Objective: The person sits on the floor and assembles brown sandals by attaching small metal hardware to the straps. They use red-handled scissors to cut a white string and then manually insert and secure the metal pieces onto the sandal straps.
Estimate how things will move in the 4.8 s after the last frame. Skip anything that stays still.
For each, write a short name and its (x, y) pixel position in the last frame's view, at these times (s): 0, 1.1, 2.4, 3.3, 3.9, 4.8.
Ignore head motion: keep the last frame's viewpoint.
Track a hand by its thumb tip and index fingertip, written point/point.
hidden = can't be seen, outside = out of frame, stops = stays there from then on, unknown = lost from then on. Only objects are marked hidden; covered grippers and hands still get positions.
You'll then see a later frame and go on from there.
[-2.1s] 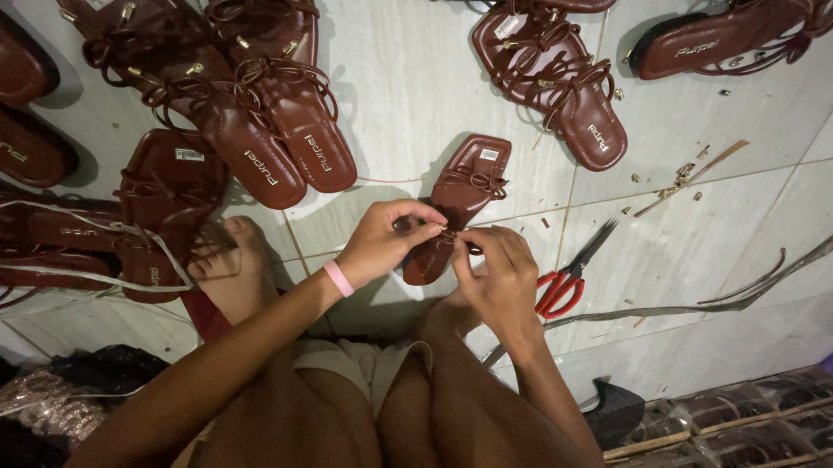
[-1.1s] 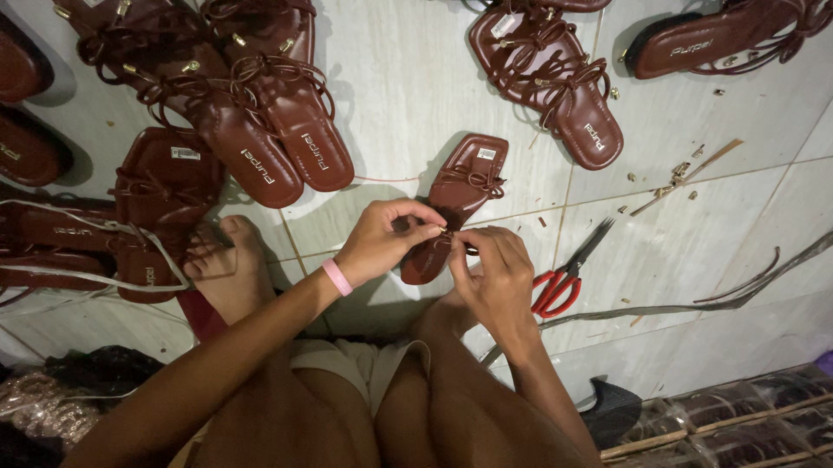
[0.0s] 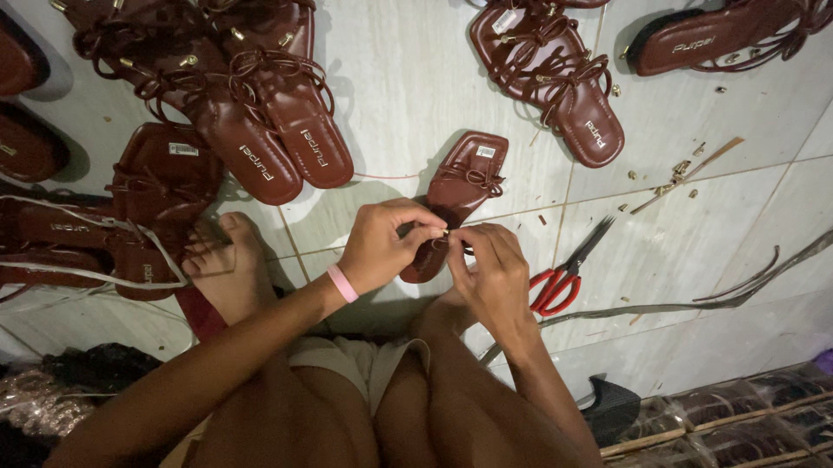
left hand: (434, 230)/(440, 225) (438, 230)/(443, 225) (436, 232)/(439, 230) (439, 237)/(441, 231) (438, 236)/(440, 231) (451, 243)/(446, 226)
right hand: (454, 241)/(459, 232) (458, 242)/(465, 233) (453, 239)/(458, 232) (451, 243)/(454, 236) (452, 251)/(458, 238) (480, 220)/(451, 203)

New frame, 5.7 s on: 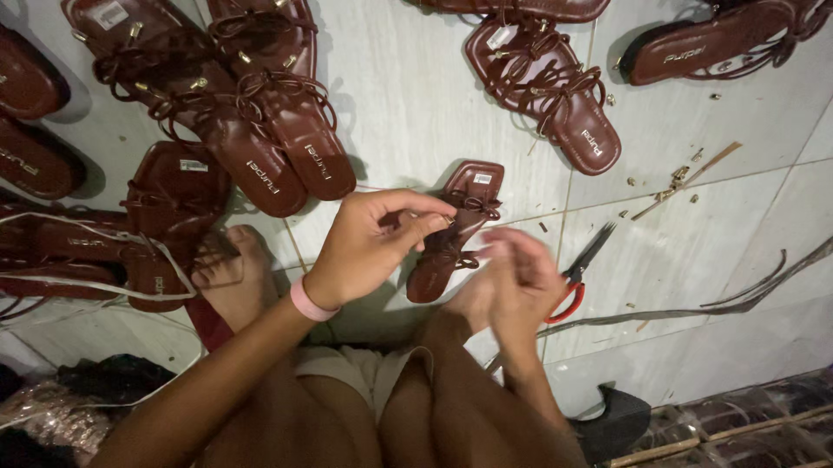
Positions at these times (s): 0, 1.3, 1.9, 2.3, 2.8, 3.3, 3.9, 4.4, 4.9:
red-handled scissors: (573, 273) (531, 325) (526, 318) (503, 309) (545, 283) (573, 266) (560, 254) stops
small gold metal end cap: (448, 218) (443, 175) (449, 185) (452, 183) (420, 145) (415, 196) (432, 235) (439, 252) (445, 253)
left hand: (438, 224)/(450, 212) (464, 180)/(471, 171) (471, 188)/(480, 178) (473, 183)/(482, 176) (436, 158)/(440, 142) (418, 204)/(422, 191) (431, 238)/(438, 230) (436, 253)/(443, 246) (441, 253)/(448, 247)
right hand: (498, 251)/(501, 238) (649, 343)/(491, 387) (630, 356)/(478, 371) (590, 342)/(455, 353) (612, 336)/(506, 328) (555, 280)/(577, 280) (455, 270)/(472, 257) (473, 273)/(469, 264) (463, 269)/(474, 256)

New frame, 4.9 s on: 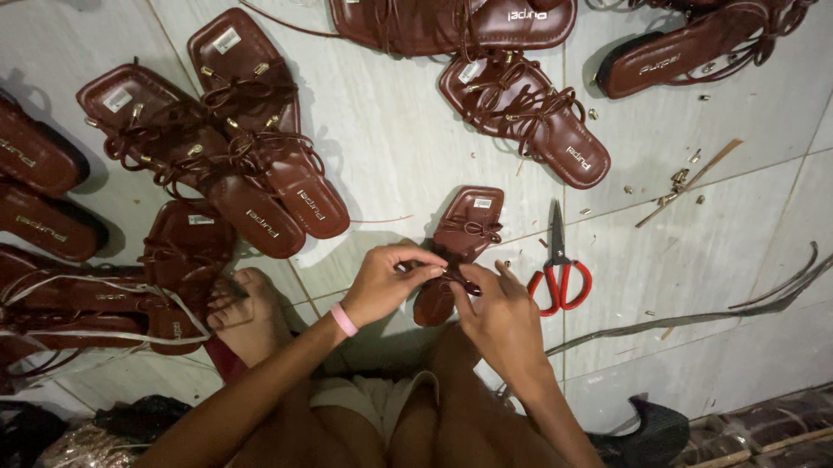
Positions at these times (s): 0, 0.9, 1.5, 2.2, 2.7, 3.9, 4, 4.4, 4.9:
brown strappy sandal: (458, 252) (468, 261) (471, 259) stops
small gold metal end cap: (444, 269) (461, 203) stops
left hand: (436, 271)/(442, 265) (429, 231)/(435, 224) (459, 165)/(468, 156) (450, 254)/(453, 259) (450, 276)/(450, 273) stops
right hand: (456, 285)/(466, 271) (478, 285)/(482, 280) (478, 278)/(483, 273) (484, 280)/(489, 274) (469, 281)/(475, 271) (467, 283)/(474, 271) (467, 283)/(474, 271) stops

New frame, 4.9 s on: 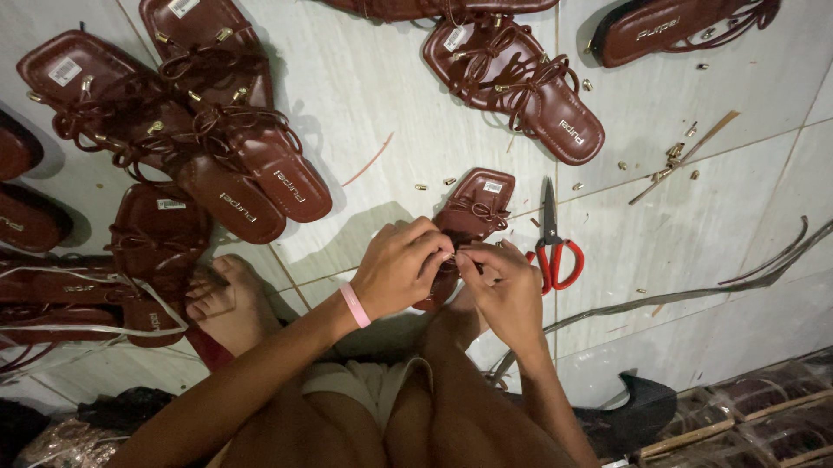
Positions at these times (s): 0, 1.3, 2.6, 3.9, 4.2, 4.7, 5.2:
right hand: (459, 258)/(462, 249) (455, 259)/(462, 257) (457, 256)/(461, 250) (454, 260)/(457, 255) (458, 268)/(465, 258) (466, 273)/(472, 261) (464, 277)/(465, 272)

